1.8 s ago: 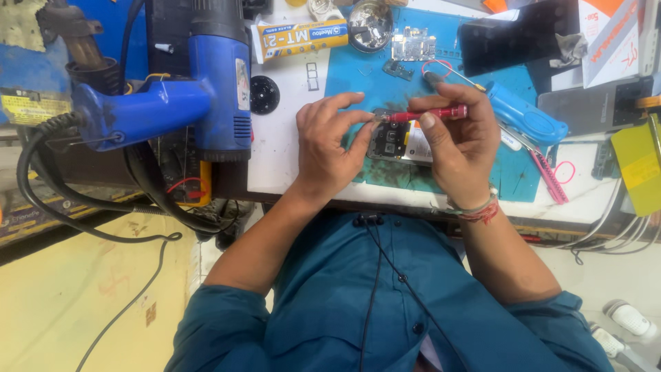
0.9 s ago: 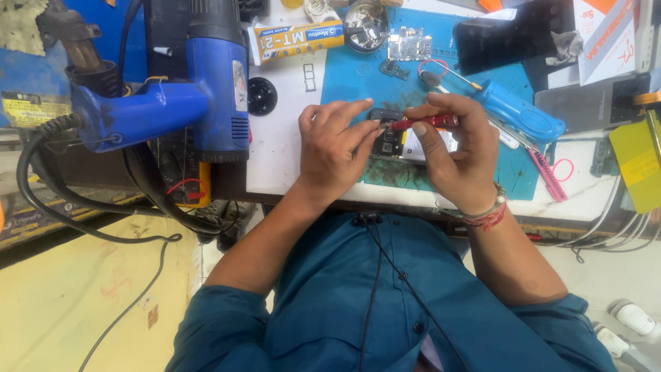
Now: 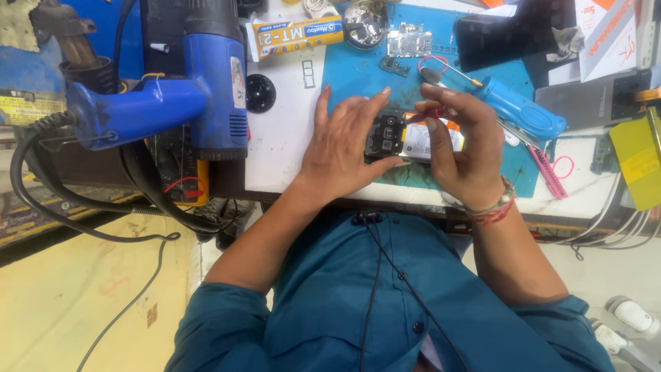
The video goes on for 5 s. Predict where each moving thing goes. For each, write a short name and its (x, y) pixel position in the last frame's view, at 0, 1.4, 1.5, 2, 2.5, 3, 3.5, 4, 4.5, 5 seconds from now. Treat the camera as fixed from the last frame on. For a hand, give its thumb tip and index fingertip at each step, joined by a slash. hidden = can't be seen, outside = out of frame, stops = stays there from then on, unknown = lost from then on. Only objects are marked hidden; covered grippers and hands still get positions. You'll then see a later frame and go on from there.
red precision screwdriver: (429, 114) hidden hidden hidden (436, 46) (407, 87) (410, 97) (395, 98) (407, 103) (409, 112)
left hand: (400, 165)/(385, 89) (398, 166)/(385, 92) (397, 166)/(385, 92) (395, 164)/(382, 91) (396, 149)/(375, 90) (365, 120)/(351, 86) (358, 124)/(339, 72) (359, 124)/(342, 76) (361, 118)/(352, 102) (364, 124)/(361, 115)
right hand: (431, 119)/(444, 96) (412, 122)/(441, 116) (411, 120)/(441, 115) (410, 111)/(439, 104) (418, 45)/(426, 33) (401, 91)/(413, 74) (403, 101)/(424, 79) (386, 101)/(399, 78) (403, 106)/(423, 86) (404, 116)/(421, 87)

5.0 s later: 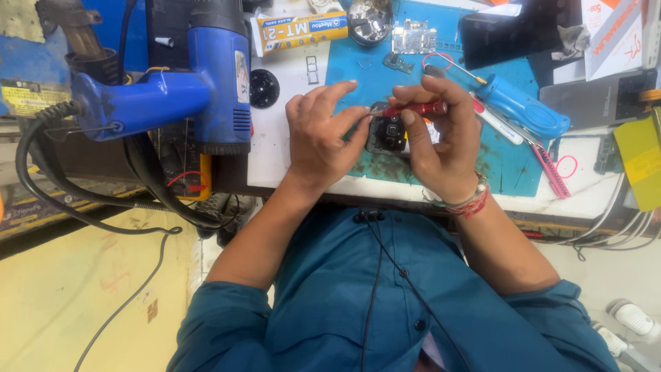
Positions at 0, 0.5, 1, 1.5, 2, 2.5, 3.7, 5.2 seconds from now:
red precision screwdriver: (413, 110) (407, 116) (391, 124) hidden hidden hidden (397, 49) (407, 109)
left hand: (366, 122)/(364, 113) (367, 124)/(366, 115) (389, 161)/(378, 82) (389, 161)/(376, 82) (390, 160)/(376, 81) (382, 161)/(375, 83) (349, 108)/(335, 84) (379, 132)/(368, 92)
right hand: (408, 114)/(426, 84) (400, 119)/(418, 83) (392, 133)/(388, 108) (385, 134)/(400, 123) (391, 133)/(405, 124) (375, 141)/(388, 123) (384, 44)/(395, 19) (394, 101)/(412, 56)

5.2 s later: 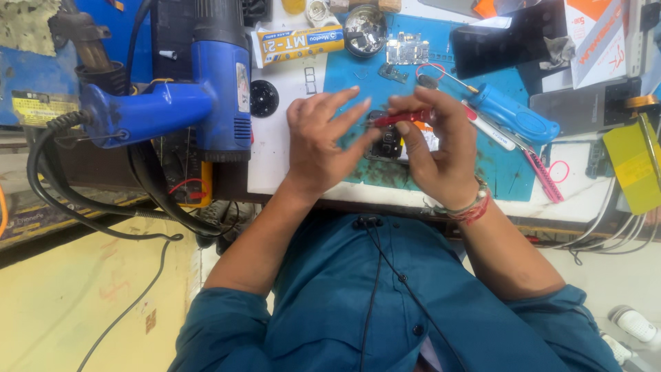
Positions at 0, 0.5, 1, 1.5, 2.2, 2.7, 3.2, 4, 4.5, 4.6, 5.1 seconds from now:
red precision screwdriver: (405, 118) (423, 133) (419, 132) hidden hidden hidden (417, 105) (382, 95) (419, 99) (421, 101) (417, 106)
left hand: (378, 140)/(367, 100) (394, 170)/(379, 87) (395, 167)/(380, 86) (392, 167)/(378, 86) (390, 168)/(378, 89) (392, 169)/(379, 90) (387, 160)/(359, 87) (334, 119)/(326, 80) (367, 125)/(363, 114) stops
right hand: (393, 110)/(409, 68) (427, 138)/(439, 113) (421, 139)/(428, 118) (397, 137)/(396, 122) (386, 132)/(411, 132) (391, 134)/(415, 136) (394, 113)/(404, 102) (377, 99)/(390, 75) (417, 102)/(441, 73) (417, 103)/(441, 75) (411, 110)/(435, 84)

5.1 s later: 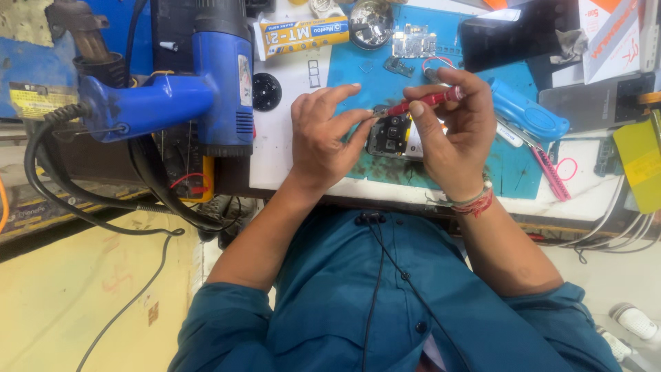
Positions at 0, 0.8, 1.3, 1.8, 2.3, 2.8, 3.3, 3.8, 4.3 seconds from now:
red precision screwdriver: (421, 102) (409, 112) (408, 114) (414, 103) (404, 102) hidden hidden hidden hidden
left hand: (370, 124)/(367, 115) (369, 121)/(364, 115) (369, 125)/(368, 116) (387, 141)/(368, 95) (394, 164)/(368, 73) (393, 162)/(369, 73) (391, 162)/(366, 72) stops
right hand: (415, 106)/(439, 79) (405, 113)/(422, 78) (400, 114)/(420, 78) (404, 111)/(431, 76) (401, 106)/(406, 79) (381, 108)/(404, 101) (378, 107)/(403, 98) (375, 107)/(392, 97) (387, 90)/(403, 84)

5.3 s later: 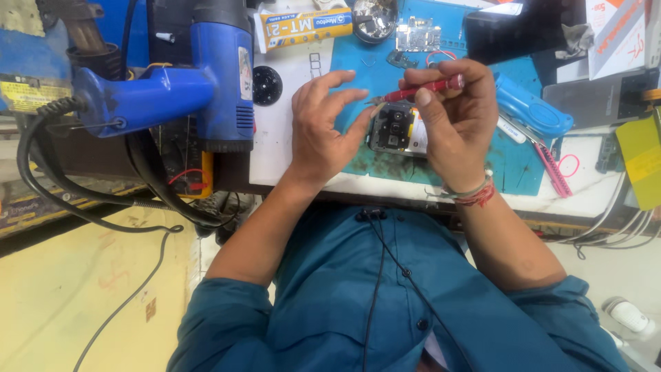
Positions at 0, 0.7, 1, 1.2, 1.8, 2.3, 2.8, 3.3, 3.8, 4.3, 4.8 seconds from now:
red precision screwdriver: (418, 90) (412, 107) (416, 110) (406, 126) hidden hidden hidden hidden (432, 116) (479, 131) (378, 61)
orange MT-21 glue tube: (304, 27) (304, 27) (304, 27) (304, 27) (304, 27) (304, 27) (304, 27) (304, 27) (304, 27) (287, 11) (280, 23)
left hand: (371, 112)/(362, 96) (375, 121)/(370, 115) (397, 149)/(378, 92) (397, 160)/(384, 77) (388, 156)/(383, 78) (382, 154)/(379, 77) (382, 158)/(382, 79) (384, 157)/(382, 79) (351, 111)/(355, 68) (315, 52)/(320, 4) (330, 98)/(331, 67)
right hand: (421, 95)/(441, 73) (407, 113)/(421, 80) (413, 117)/(428, 83) (408, 131)/(411, 104) (387, 149)/(388, 136) (391, 149)/(397, 148) (387, 146)/(402, 145) (391, 141)/(401, 138) (415, 116)/(427, 108) (478, 136)/(485, 126) (379, 66)/(385, 56)

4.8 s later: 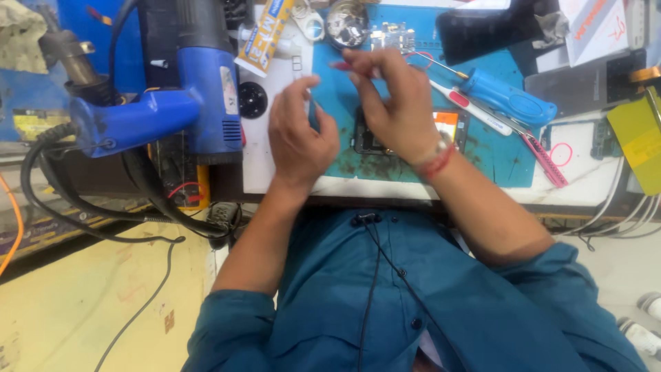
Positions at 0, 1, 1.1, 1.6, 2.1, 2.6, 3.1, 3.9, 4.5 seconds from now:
red precision screwdriver: (356, 68) (396, 106) (398, 108) (402, 116) (397, 129) hidden hidden hidden hidden
left hand: (316, 107)/(313, 78) (350, 119)/(342, 106) (350, 119)/(344, 108) (356, 125)/(356, 114) (385, 166)/(366, 83) (381, 158)/(366, 83) (380, 157)/(366, 82) stops
right hand: (358, 72)/(362, 62) (405, 114)/(421, 103) (406, 117)/(421, 105) (407, 122)/(413, 107) (401, 132)/(401, 109) (383, 153)/(378, 138) (374, 155)/(393, 151) (382, 157)/(394, 152) (377, 155)/(390, 152)

